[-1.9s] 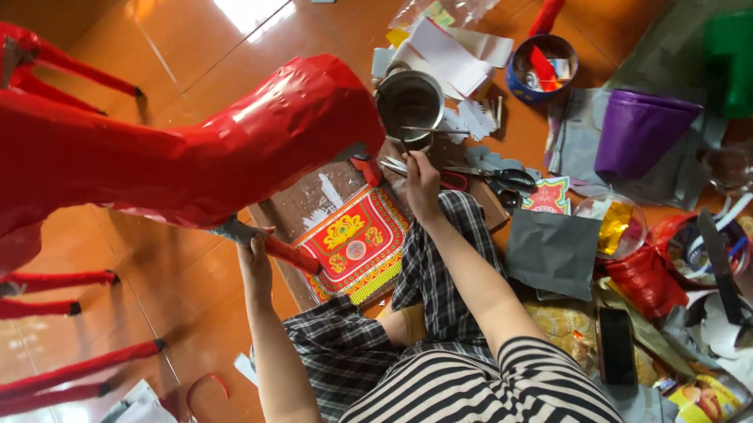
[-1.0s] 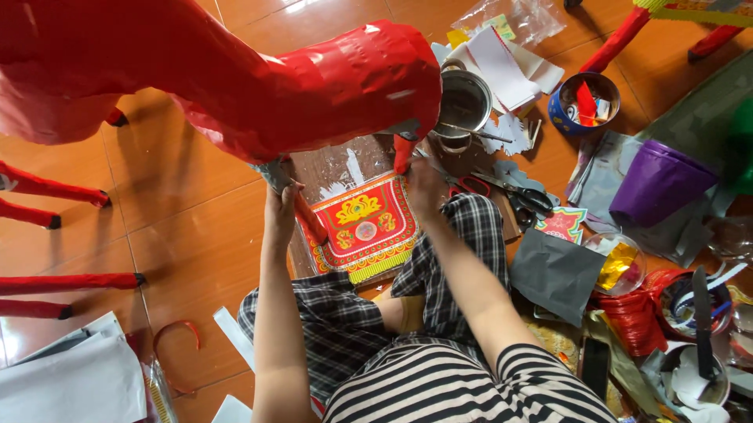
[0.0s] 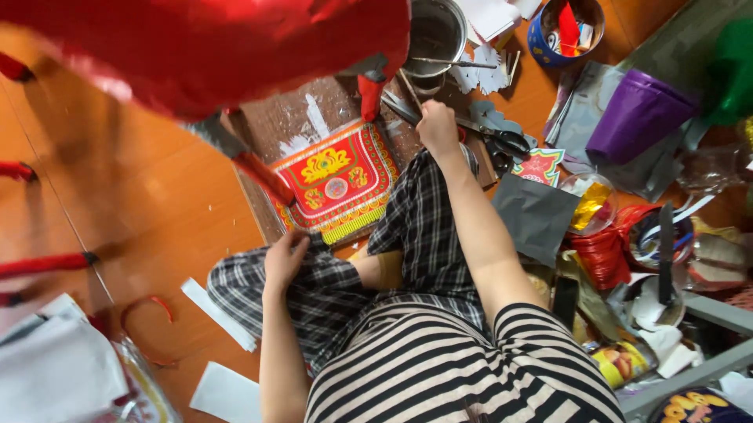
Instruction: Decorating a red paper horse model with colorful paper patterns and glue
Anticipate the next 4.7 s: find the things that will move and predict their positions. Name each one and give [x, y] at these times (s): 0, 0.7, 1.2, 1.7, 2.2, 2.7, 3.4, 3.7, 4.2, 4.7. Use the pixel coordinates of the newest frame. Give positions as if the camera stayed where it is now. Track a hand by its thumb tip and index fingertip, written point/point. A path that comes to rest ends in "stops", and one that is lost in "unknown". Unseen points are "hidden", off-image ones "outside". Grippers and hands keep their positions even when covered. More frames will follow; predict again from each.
thin wooden glue stick: [411, 93] [337, 155] [333, 167] [362, 195] [406, 153] [452, 109] [433, 87] [423, 75] stops
white fringed paper strip: hidden hidden hidden hidden hidden [190, 318] [225, 348] [209, 334] [117, 330] outside
left hand: [309, 241]/[303, 235] [328, 222]/[323, 209] [327, 219]/[323, 213] [330, 220]/[325, 218] [199, 257]/[188, 250] [192, 321]/[186, 318] [181, 306]/[179, 317] [175, 316]/[180, 323] [80, 317]/[63, 314] outside
right hand: [426, 107]/[419, 108] [372, 174]/[363, 166] [374, 174]/[361, 167] [412, 211]/[395, 195] [400, 213]/[393, 210] [484, 113]/[482, 96] [442, 162]/[443, 140] [435, 159]/[436, 141] [426, 154]/[424, 143] [427, 142]/[424, 135]

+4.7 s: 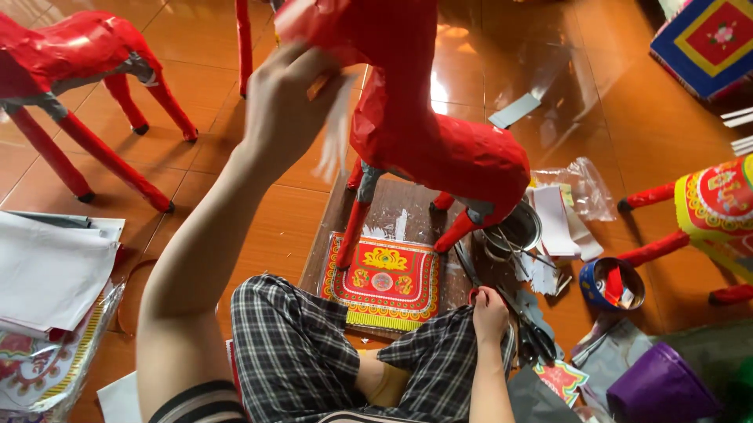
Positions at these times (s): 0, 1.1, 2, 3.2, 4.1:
white fringed paper strip: [337, 129] [373, 91] hidden hidden hidden
left hand: [344, 76]/[335, 68] [375, 26]/[373, 14] [477, 358]/[471, 355] [468, 348]/[471, 348] [466, 348]/[470, 349]
right hand: [482, 292]/[481, 288] [483, 292]/[480, 289] [493, 314]/[496, 310] outside outside

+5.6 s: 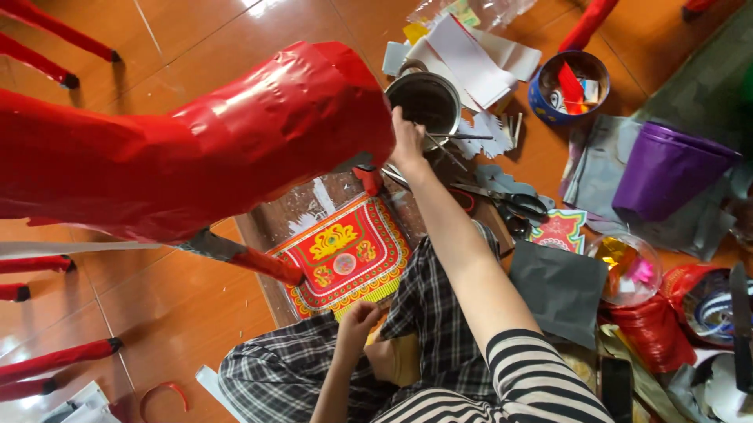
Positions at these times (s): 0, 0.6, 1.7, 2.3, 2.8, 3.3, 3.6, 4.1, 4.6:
colorful paper eye cutout: hidden [393, 199] outside outside hidden hidden hidden hidden hidden
left hand: [378, 312]/[379, 311] [365, 299]/[361, 291] [5, 240]/outside outside [13, 360]/outside outside outside outside outside/[207, 421]
right hand: [382, 119]/[390, 123] [402, 199]/[405, 159] outside outside [287, 152]/[276, 106] [378, 210]/[383, 210] [355, 222]/[358, 218] [356, 225]/[357, 221] [363, 314]/[357, 305]

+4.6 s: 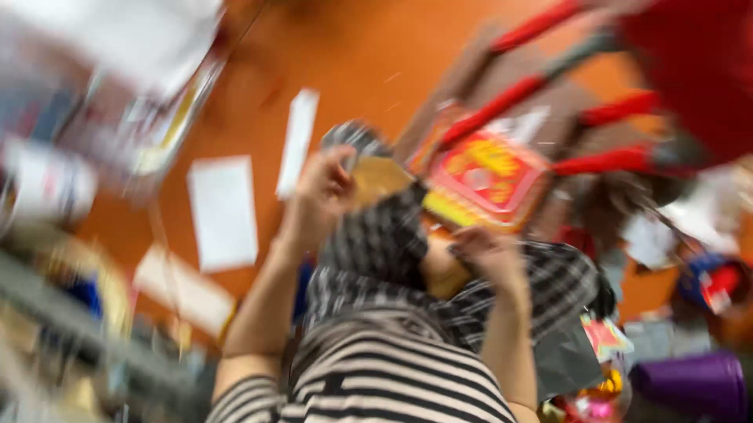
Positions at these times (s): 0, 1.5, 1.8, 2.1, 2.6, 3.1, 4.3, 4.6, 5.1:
thin wooden glue stick: [646, 220] [646, 220] [646, 220] [646, 220] [646, 220] [646, 220] [609, 212] [566, 212] [584, 214]
yellow paper mane with white back: [376, 182] [483, 215] [471, 226] [481, 219] [475, 254] [475, 265] [427, 192] stops
right hand: [463, 243]/[467, 233] [480, 223]/[510, 214] [468, 219]/[489, 214] [468, 222]/[477, 215] [522, 240]/[517, 222] [517, 234]/[520, 217] [597, 230]/[599, 222] [545, 222]/[556, 213] [572, 230]/[573, 221]

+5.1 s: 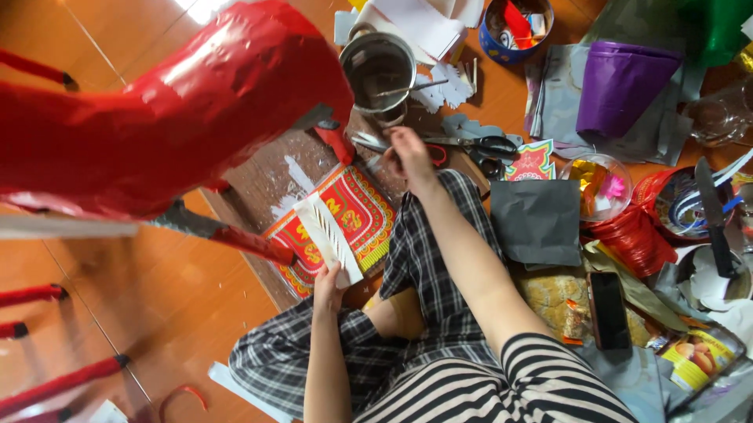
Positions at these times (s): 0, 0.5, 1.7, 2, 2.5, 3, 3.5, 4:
thin wooden glue stick: [376, 127] [325, 226] [339, 283] [366, 301] [314, 256] [291, 234] [311, 296] hidden
yellow paper mane with white back: [328, 240] [339, 237] [337, 224] [336, 227] [332, 229] [336, 228] [334, 222] [334, 221]
left hand: [338, 256]/[330, 252] [348, 256]/[340, 250] [359, 262]/[353, 254] [356, 262]/[350, 255] [335, 257]/[339, 257] [338, 255]/[339, 256] [332, 252]/[343, 250] [340, 257]/[340, 252]
right hand: [393, 136]/[386, 130] [373, 240]/[356, 228] [388, 290]/[384, 280] [416, 303]/[399, 292] [364, 270]/[354, 260] [317, 236]/[337, 238] [351, 296]/[367, 300] [417, 291]/[403, 276]

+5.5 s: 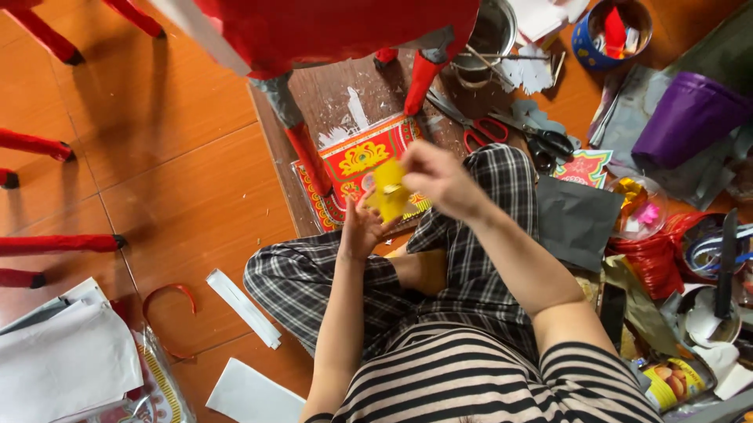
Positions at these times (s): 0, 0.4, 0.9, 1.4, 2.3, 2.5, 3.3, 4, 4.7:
yellow paper mane with white back: [389, 192] [454, 167] [515, 153] [446, 155] outside outside outside outside outside
left hand: [345, 194]/[374, 185] [408, 169]/[416, 157] [421, 186]/[405, 133] [342, 184]/[331, 161] outside outside outside outside outside
right hand: [407, 181]/[400, 174] [487, 168]/[487, 160] [632, 145]/[636, 129] [570, 134]/[595, 105] outside unknown

